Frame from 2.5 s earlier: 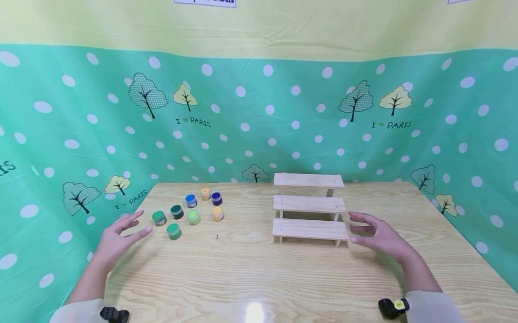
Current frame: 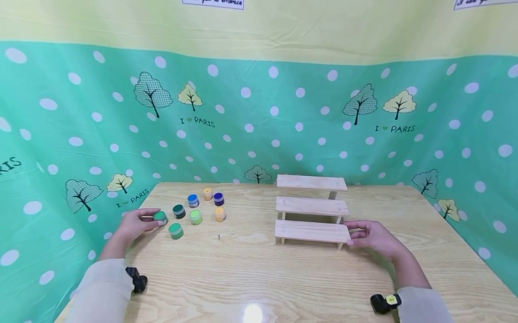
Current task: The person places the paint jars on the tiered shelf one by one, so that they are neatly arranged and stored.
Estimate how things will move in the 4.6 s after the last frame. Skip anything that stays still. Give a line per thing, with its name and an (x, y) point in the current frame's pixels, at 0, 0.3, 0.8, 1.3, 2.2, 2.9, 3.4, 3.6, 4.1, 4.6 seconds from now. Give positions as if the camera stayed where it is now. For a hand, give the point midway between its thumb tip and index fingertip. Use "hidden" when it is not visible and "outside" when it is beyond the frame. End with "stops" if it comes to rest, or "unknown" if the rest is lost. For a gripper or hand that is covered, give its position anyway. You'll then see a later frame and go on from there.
green-lidded paint jar: (161, 218) (159, 215) (166, 210) (178, 208) (198, 206) (223, 205) (242, 206) (250, 204) (273, 201) (293, 196)
left hand: (157, 218) (155, 214) (161, 209) (172, 207) (193, 205) (220, 206) (240, 206) (249, 204) (271, 201) (293, 197)

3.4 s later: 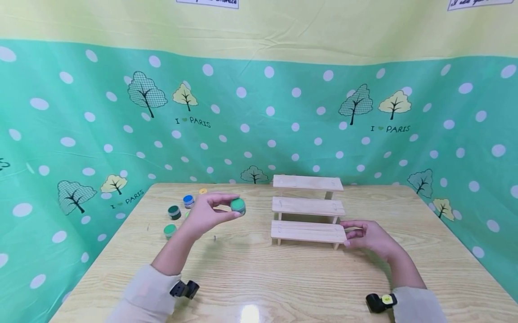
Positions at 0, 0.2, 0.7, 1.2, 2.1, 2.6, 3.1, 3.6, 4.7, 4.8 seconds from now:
green-lidded paint jar: (238, 207) (246, 205) (269, 202) (289, 197) (317, 187) (324, 180) (329, 178) stops
left hand: (236, 207) (244, 205) (267, 202) (289, 198) (318, 187) (325, 179) (330, 176) (331, 177) (326, 180) (326, 180)

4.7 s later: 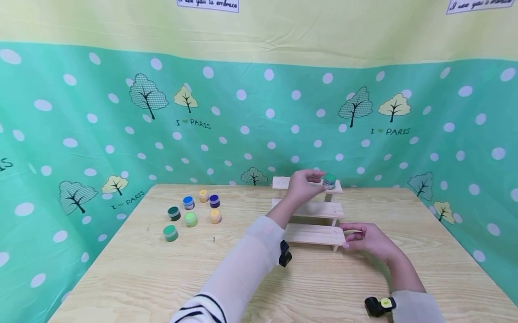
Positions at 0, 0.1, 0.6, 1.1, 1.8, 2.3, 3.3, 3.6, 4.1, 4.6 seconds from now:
left hand: (326, 181) (325, 182) (319, 186) (307, 190) (296, 200) (279, 202) (243, 206) (233, 207) (215, 210) (192, 210)

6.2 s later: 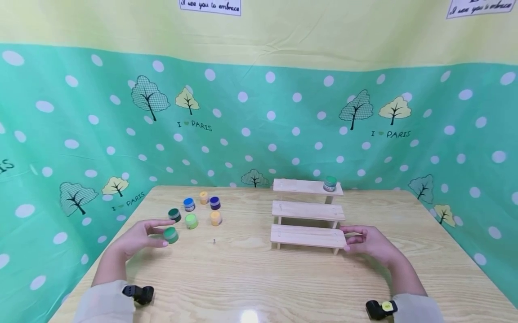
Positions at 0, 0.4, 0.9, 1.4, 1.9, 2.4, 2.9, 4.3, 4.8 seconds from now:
green-lidded paint jar: (171, 235) (170, 235) (170, 236) (173, 236) (185, 232) (197, 228) (214, 221) (250, 205) (265, 200)
left hand: (166, 234) (167, 236) (167, 236) (170, 235) (182, 229) (194, 227) (212, 221) (250, 205) (265, 202)

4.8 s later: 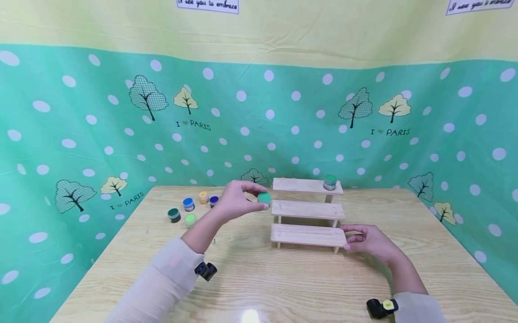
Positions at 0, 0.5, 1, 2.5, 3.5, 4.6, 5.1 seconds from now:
green-lidded paint jar: (265, 199) (281, 194) (295, 189) (307, 180) stops
left hand: (265, 201) (282, 194) (295, 190) (308, 179) (304, 180) (293, 185) (286, 189)

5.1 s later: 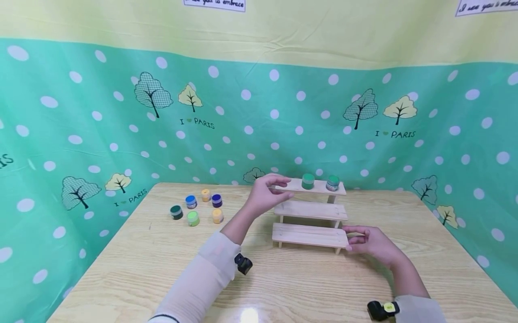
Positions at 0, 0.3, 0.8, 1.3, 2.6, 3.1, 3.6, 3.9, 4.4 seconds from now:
left hand: (289, 189) (284, 194) (271, 199) (253, 201) (203, 203) (187, 205) (177, 208) (174, 208) (173, 209)

